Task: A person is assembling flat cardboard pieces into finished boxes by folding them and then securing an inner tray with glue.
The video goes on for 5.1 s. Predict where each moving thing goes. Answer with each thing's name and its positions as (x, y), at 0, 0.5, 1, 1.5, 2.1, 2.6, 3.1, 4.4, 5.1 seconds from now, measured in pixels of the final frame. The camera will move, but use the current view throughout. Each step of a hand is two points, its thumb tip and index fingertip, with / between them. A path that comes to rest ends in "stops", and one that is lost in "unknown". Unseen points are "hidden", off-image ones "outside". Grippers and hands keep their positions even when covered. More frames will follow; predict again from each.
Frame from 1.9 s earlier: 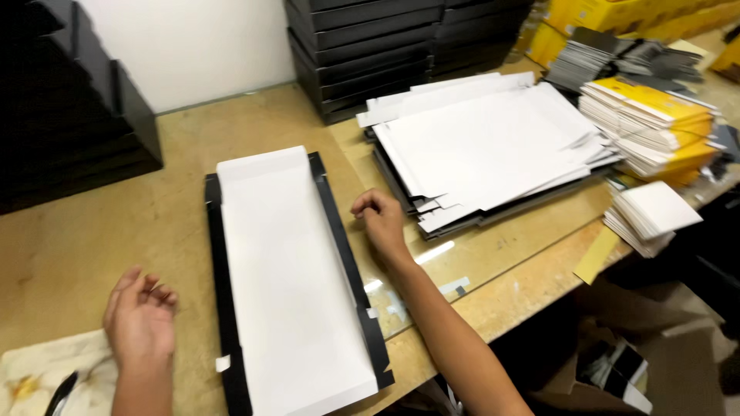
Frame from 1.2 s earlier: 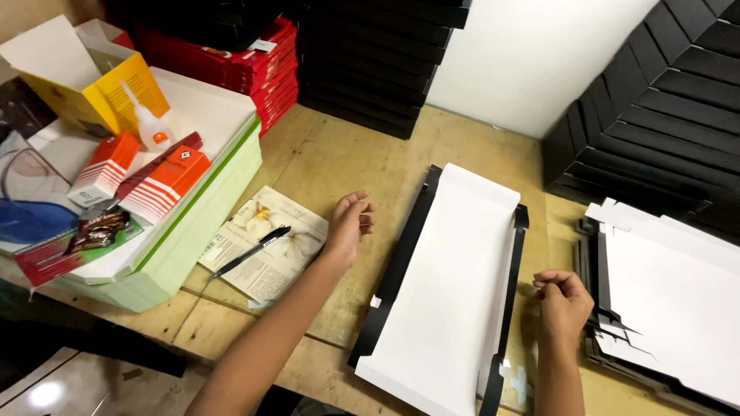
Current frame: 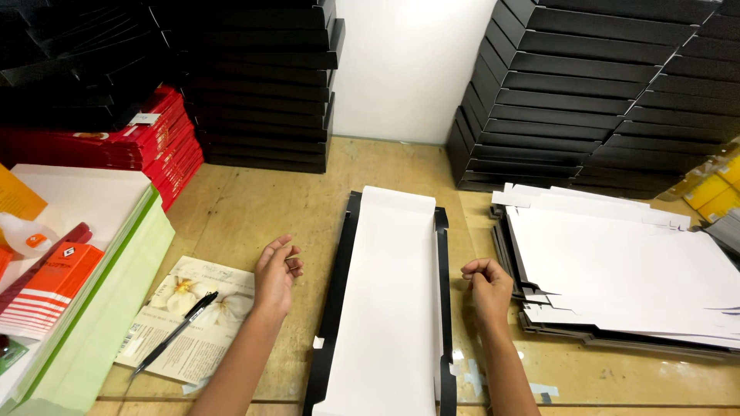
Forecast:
black and white cardboard box tray: (386, 303) (386, 303) (386, 303) (386, 303) (393, 302) (390, 303) (384, 306) (390, 317) (394, 330)
left hand: (290, 249)/(289, 238) (290, 248)/(290, 238) (344, 289)/(324, 233) (375, 321)/(377, 292) (363, 226)/(355, 211) (358, 224)/(344, 214) (356, 226)/(347, 216) (362, 232)/(344, 210) (376, 233)/(384, 226)
right hand: (473, 280)/(465, 268) (473, 279)/(464, 268) (519, 328)/(529, 280) (479, 310)/(474, 294) (440, 234)/(451, 224) (440, 241)/(447, 232) (441, 247)/(447, 238) (438, 245)/(454, 218) (435, 228)/(438, 222)

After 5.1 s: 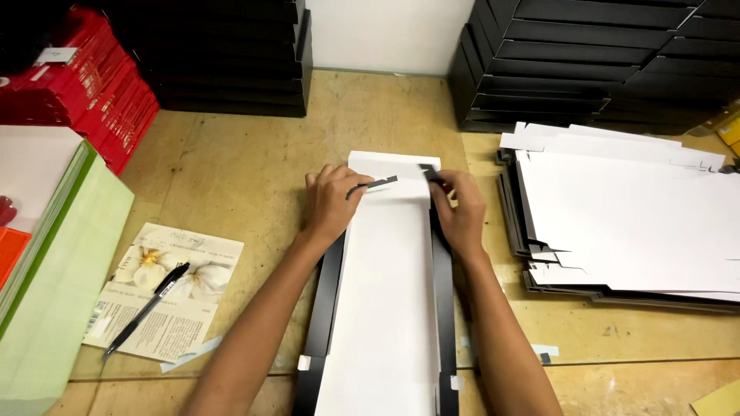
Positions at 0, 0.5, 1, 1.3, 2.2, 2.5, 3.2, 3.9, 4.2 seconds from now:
black and white cardboard box tray: (385, 295) (381, 300) (384, 300) (387, 304) (384, 316) (385, 313) (390, 314) (399, 328) (404, 331)
left hand: (363, 191)/(371, 182) (371, 199)/(378, 192) (355, 207)/(361, 185) (373, 199)/(369, 198) (376, 199)/(366, 201) (375, 198)/(361, 201) (363, 203)/(360, 195) (362, 214)/(364, 207) (358, 222)/(357, 212)
right hand: (431, 184)/(435, 177) (418, 200)/(411, 197) (428, 210)/(426, 192) (428, 213)/(420, 201) (423, 208)/(453, 179) (421, 208)/(447, 183) (428, 214)/(441, 206) (437, 225)/(438, 212) (439, 231)/(438, 212)

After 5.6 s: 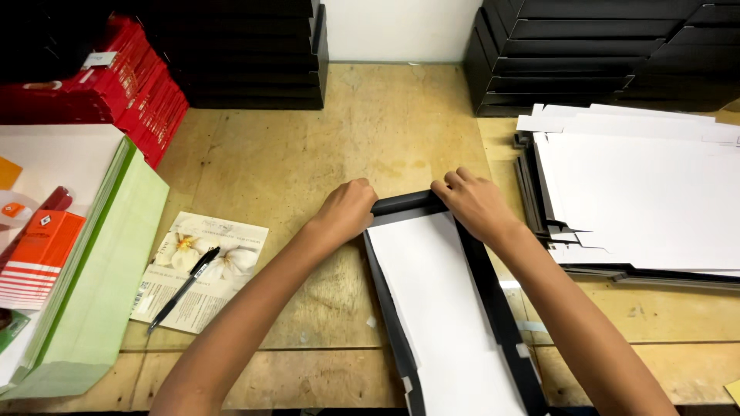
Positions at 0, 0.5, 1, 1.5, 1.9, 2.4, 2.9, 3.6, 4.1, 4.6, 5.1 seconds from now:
black and white cardboard box tray: (442, 307) (467, 271) (468, 294) (459, 288) (457, 282) (423, 271) (403, 202) (397, 195) stops
left hand: (364, 215)/(362, 209) (363, 219)/(363, 206) (365, 216)/(374, 197) (366, 210)/(370, 205) (358, 230)/(349, 207) (305, 283)/(307, 281) (366, 296)/(360, 268) (372, 292)/(372, 268) (376, 300)/(367, 269) (378, 298)/(366, 269) (381, 292)/(367, 273)
right hand: (451, 198)/(442, 190) (378, 279)/(396, 259) (355, 267)/(374, 243) (341, 264)/(359, 239) (355, 271)/(351, 248) (332, 308)/(328, 304) (379, 292)/(382, 285) (377, 280)/(382, 279) (378, 289)/(387, 278) (377, 287)/(381, 283) (382, 277)/(387, 275)

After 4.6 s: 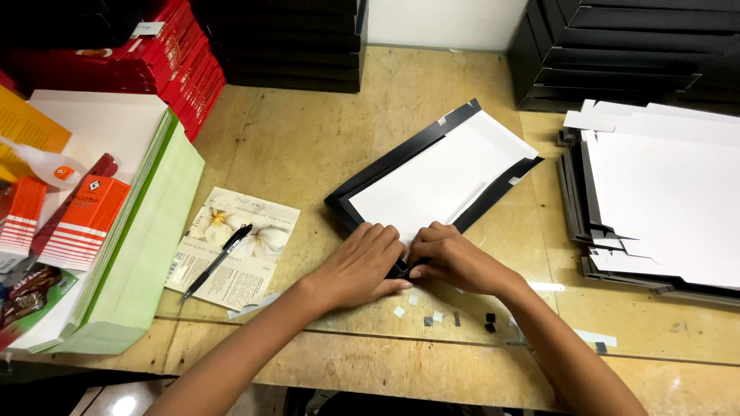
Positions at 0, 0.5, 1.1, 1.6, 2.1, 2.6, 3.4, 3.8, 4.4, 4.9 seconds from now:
black and white cardboard box tray: (432, 183) (433, 184) (432, 183) (423, 248) (429, 288) (421, 283) (423, 284) (430, 284) (427, 291) (425, 291)
left hand: (408, 288)/(397, 257) (411, 282)/(397, 262) (403, 278)/(398, 262) (331, 210)/(322, 219) (411, 193)/(411, 167) (418, 175)/(428, 158) (422, 179)/(427, 159) (430, 180)/(422, 165) (425, 185)/(432, 154) (418, 180)/(433, 162)
right hand: (409, 277)/(412, 273) (414, 267)/(419, 265) (410, 274)/(413, 271) (395, 319)/(395, 293) (449, 235)/(445, 193) (449, 223)/(444, 185) (437, 185)/(437, 158) (438, 183)/(437, 166) (434, 205)/(438, 166) (437, 194)/(438, 171)

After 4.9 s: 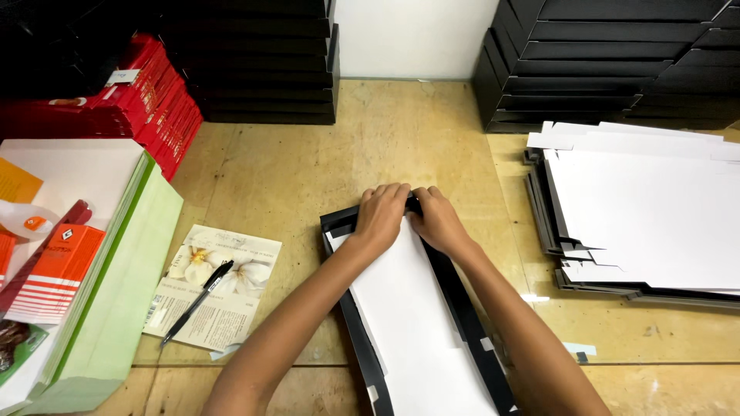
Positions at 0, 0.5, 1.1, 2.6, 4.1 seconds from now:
black and white cardboard box tray: (409, 314) (330, 298) (372, 259) (406, 290) (415, 324)
left hand: (395, 206)/(408, 187) (296, 229)/(317, 202) (272, 185)/(275, 182) (374, 231)/(392, 207) (387, 235)/(386, 245)
right hand: (414, 218)/(413, 196) (441, 315)/(419, 297) (519, 276)/(504, 263) (451, 202)/(461, 192) (447, 241)/(431, 231)

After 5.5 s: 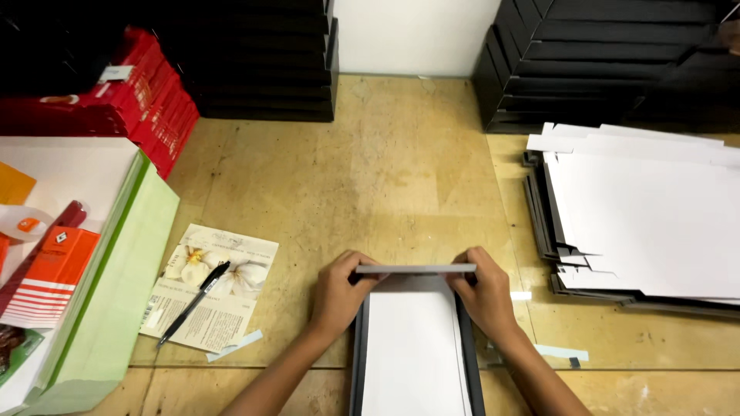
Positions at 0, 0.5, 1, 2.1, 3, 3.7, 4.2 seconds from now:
black and white cardboard box tray: (414, 352) (412, 356) (413, 352) (415, 333) (414, 339) stops
left hand: (385, 276)/(380, 272) (371, 279)/(381, 267) (373, 275)/(380, 265) (376, 239)/(374, 233) (369, 248)/(372, 242) (382, 263)/(386, 242) (365, 245)/(365, 249)
right hand: (444, 272)/(455, 271) (459, 281)/(451, 285) (456, 282)/(457, 280) (447, 244)/(457, 238) (462, 254)/(462, 249) (444, 264)/(440, 243) (465, 263)/(441, 245)

